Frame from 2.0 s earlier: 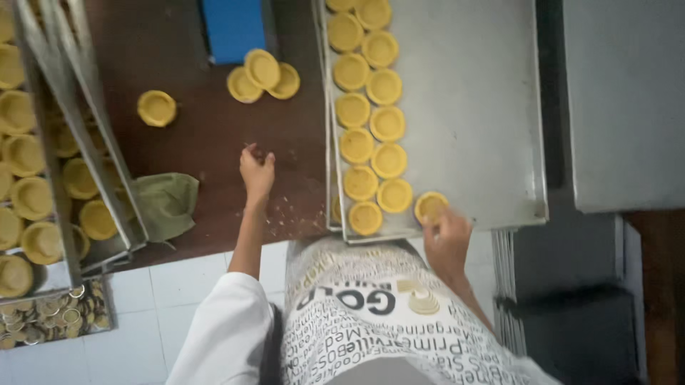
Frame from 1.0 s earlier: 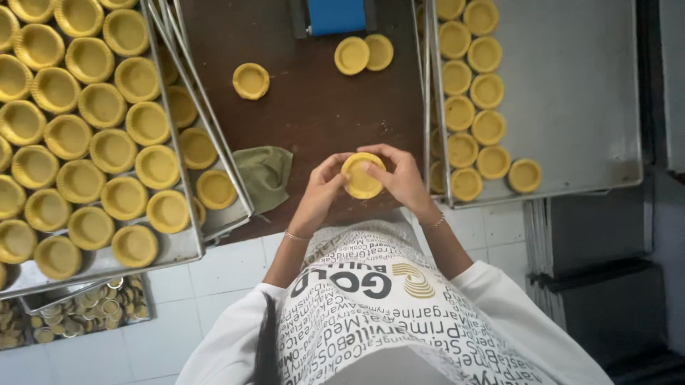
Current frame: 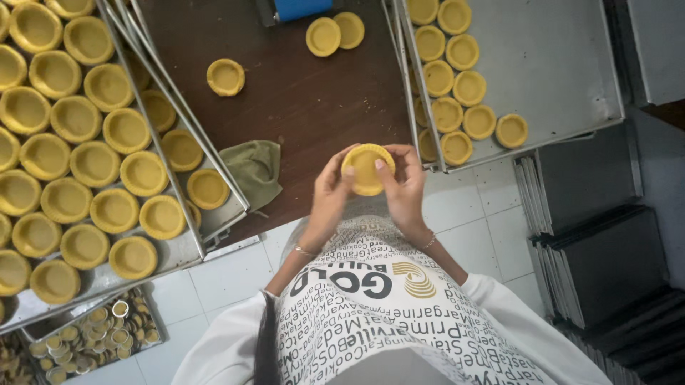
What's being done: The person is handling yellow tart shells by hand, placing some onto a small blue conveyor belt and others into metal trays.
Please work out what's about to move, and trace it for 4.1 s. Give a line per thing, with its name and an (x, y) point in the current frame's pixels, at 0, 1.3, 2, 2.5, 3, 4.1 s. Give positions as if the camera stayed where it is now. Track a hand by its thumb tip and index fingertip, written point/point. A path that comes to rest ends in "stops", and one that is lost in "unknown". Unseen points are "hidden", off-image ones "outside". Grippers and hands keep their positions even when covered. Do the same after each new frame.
yellow tart shell: (367, 169) (408, 176) (504, 88) (500, 98) stops
yellow tart shell: (323, 36) (323, 36) (323, 36) (314, 46) (323, 130) (372, 185)
left hand: (354, 166)/(357, 144) (407, 172)/(404, 155) (418, 105)/(412, 94) (311, 50)/(281, 60) (321, 129)/(318, 119) (383, 187)/(369, 157)
right hand: (378, 160)/(386, 147) (388, 182)/(386, 135) (522, 58)/(504, 65) (475, 128)/(481, 110) (345, 161)/(340, 133) (360, 180)/(339, 134)

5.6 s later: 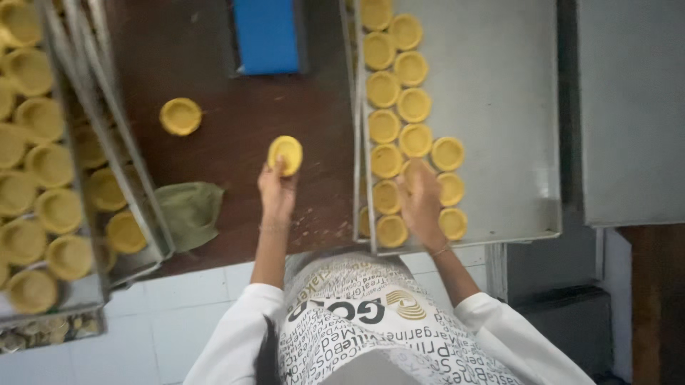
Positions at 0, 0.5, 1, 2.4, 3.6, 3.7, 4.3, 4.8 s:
yellow tart shell: (285, 155) (253, 223) (265, 243) (448, 117) stops
yellow tart shell: (180, 115) (180, 115) (180, 115) (180, 115) (264, 219) (259, 208) (315, 246) (321, 180)
left hand: (281, 156)/(279, 152) (268, 225)/(257, 194) (281, 244)/(278, 215) (249, 163)/(235, 164) (276, 221)/(271, 192) (271, 214)/(265, 189) (325, 250)/(330, 219) (316, 186)/(308, 165)
right hand: (399, 178)/(409, 161) (234, 250)/(255, 180) (234, 276)/(257, 208) (426, 139)/(436, 123) (224, 224)/(251, 162) (225, 236)/(251, 168) (285, 227)/(292, 178) (406, 169)/(392, 160)

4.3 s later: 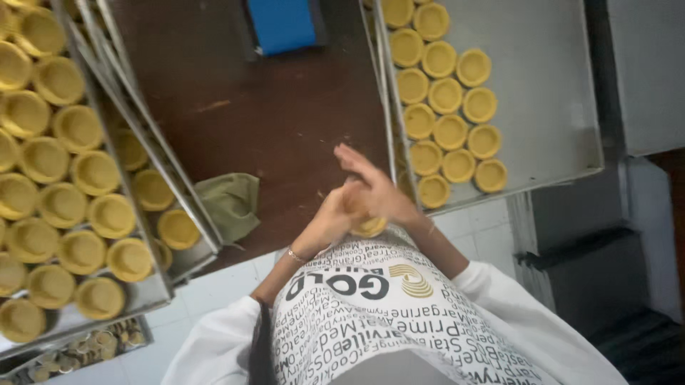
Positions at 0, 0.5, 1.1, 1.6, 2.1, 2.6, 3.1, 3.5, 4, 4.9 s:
yellow tart shell: (367, 216) (357, 153) (253, 120) outside outside hidden hidden hidden hidden hidden
yellow tart shell: hidden hidden hidden outside outside outside (302, 82) (316, 138) (335, 206) (486, 150)
left hand: (378, 218)/(378, 187) (356, 158)/(343, 140) (253, 125)/(252, 118) outside outside outside (309, 90)/(283, 82) (321, 135)/(311, 124) (348, 208)/(347, 179) (470, 151)/(458, 125)
right hand: (342, 198)/(336, 151) (450, 123)/(432, 119) (330, 105)/(340, 85) (333, 110)/(342, 93) (347, 126)/(357, 116) (344, 120)/(353, 101) (343, 108)/(349, 91) (323, 159)/(333, 128) (308, 194)/(326, 140) (464, 117)/(446, 121)

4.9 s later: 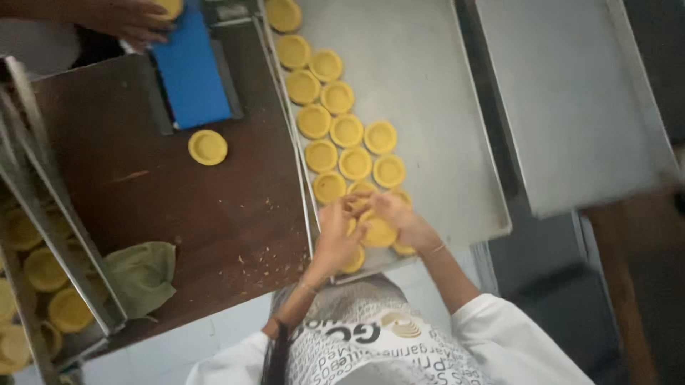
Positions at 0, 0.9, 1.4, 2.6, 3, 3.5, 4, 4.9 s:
yellow tart shell: (378, 229) (367, 106) stops
yellow tart shell: (208, 147) (219, 148) (216, 280) (301, 263) (313, 279) (237, 279) (199, 301) (219, 299)
left hand: (373, 224)/(362, 199) (222, 147)/(198, 149) (262, 270)/(261, 241) (321, 248)/(318, 228) (342, 258)/(336, 237) (266, 258)/(259, 240) (240, 275)/(233, 250) (259, 276)/(250, 252)
right hand: (361, 195)/(350, 196) (348, 165)/(353, 143) (196, 269)/(189, 225) (303, 240)/(304, 201) (298, 243)/(296, 205) (238, 270)/(235, 225) (182, 277)/(180, 234) (206, 268)/(203, 226)

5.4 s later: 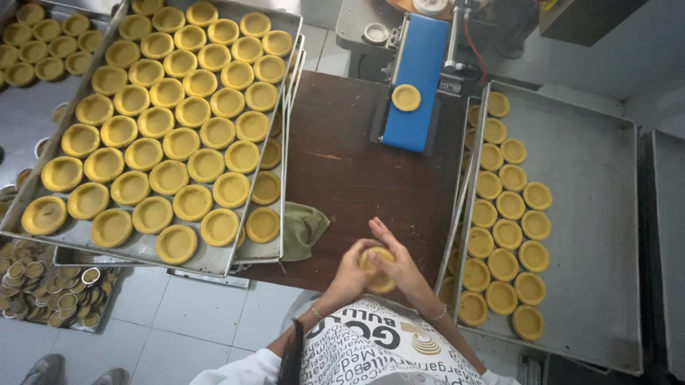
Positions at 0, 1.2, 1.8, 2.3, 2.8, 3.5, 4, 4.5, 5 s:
yellow tart shell: (378, 268) (391, 299) (473, 306) (549, 186) (545, 159) (538, 163) stops
yellow tart shell: (406, 97) (406, 97) (406, 97) (406, 97) (406, 97) (406, 97) (410, 100) (364, 172) (441, 232)
left hand: (386, 268)/(387, 249) (400, 303)/(405, 282) (461, 300)/(467, 286) (438, 253)/(433, 241) (426, 264)/(421, 256) (376, 228)/(377, 219) (317, 222)/(320, 216) (335, 200)/(328, 189) (443, 233)/(436, 216)
right hand: (367, 256)/(369, 223) (375, 270)/(380, 239) (454, 280)/(458, 252) (563, 173)/(553, 175) (518, 172)/(530, 156) (423, 151)/(430, 132) (408, 99)/(425, 98) (364, 174)/(371, 155) (509, 246)/(503, 207)

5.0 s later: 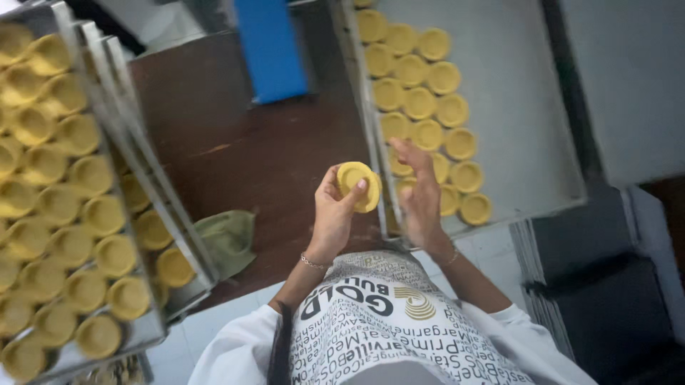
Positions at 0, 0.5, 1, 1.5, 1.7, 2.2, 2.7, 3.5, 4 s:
yellow tart shell: (358, 186) (490, 198) (472, 221) (457, 224) (449, 214) (440, 212) (437, 217) (389, 5) (389, 5)
left hand: (363, 181)/(352, 165) (478, 196)/(463, 171) (468, 228)/(468, 194) (465, 225)/(460, 196) (451, 208)/(438, 186) (442, 206)/(421, 185) (440, 215)/(433, 187) (341, 162)/(337, 158) (356, 197)/(351, 186)
right hand: (406, 194)/(395, 142) (579, 204)/(541, 125) (524, 166)/(458, 131) (473, 171)/(421, 157) (468, 189)/(431, 167) (463, 191)/(422, 174) (421, 179)/(408, 177) outside (366, 129)/(358, 102)

